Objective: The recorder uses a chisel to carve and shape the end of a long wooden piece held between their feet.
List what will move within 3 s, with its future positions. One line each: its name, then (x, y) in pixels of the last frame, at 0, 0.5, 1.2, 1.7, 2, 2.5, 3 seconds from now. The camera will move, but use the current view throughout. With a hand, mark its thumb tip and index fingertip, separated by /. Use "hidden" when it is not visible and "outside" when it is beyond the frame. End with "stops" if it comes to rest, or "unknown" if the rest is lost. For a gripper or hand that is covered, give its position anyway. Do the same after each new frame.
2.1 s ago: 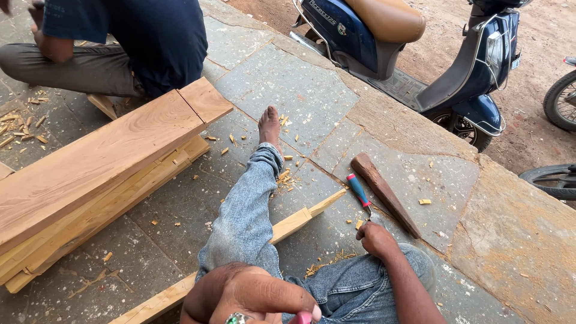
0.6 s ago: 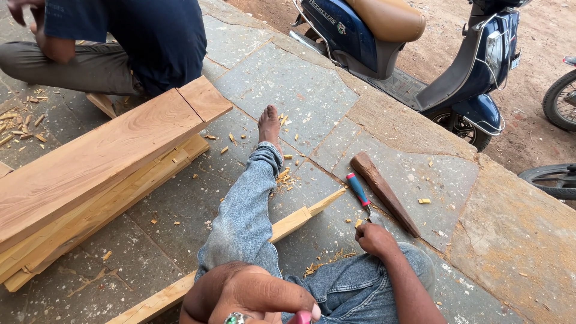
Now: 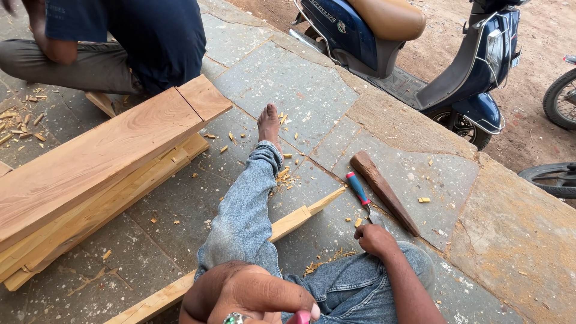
left hand: (270, 102)/(268, 103) (270, 102)/(268, 103) (269, 103)/(267, 104) (273, 157)/(277, 139) (281, 244)/(290, 210) unknown
right hand: (367, 243)/(358, 238) (365, 242)/(358, 238) (366, 243)/(358, 240) (359, 240)/(357, 238) (355, 243)/(357, 240) stops

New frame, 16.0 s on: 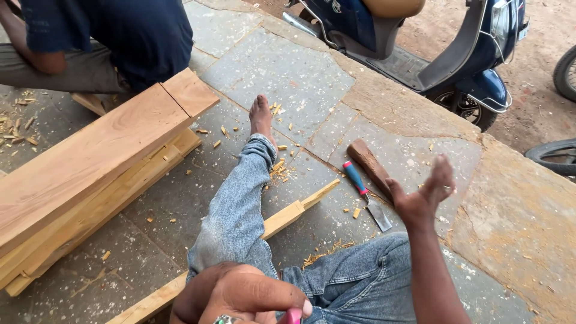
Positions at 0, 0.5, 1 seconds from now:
right hand: (388, 182)/(441, 157) (370, 210)/(384, 191) (370, 212)/(378, 205)

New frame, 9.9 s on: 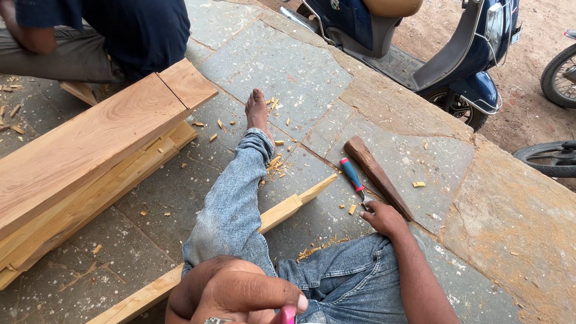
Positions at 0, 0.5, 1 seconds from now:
pink handheld object (phone): (287, 315) (286, 319) outside

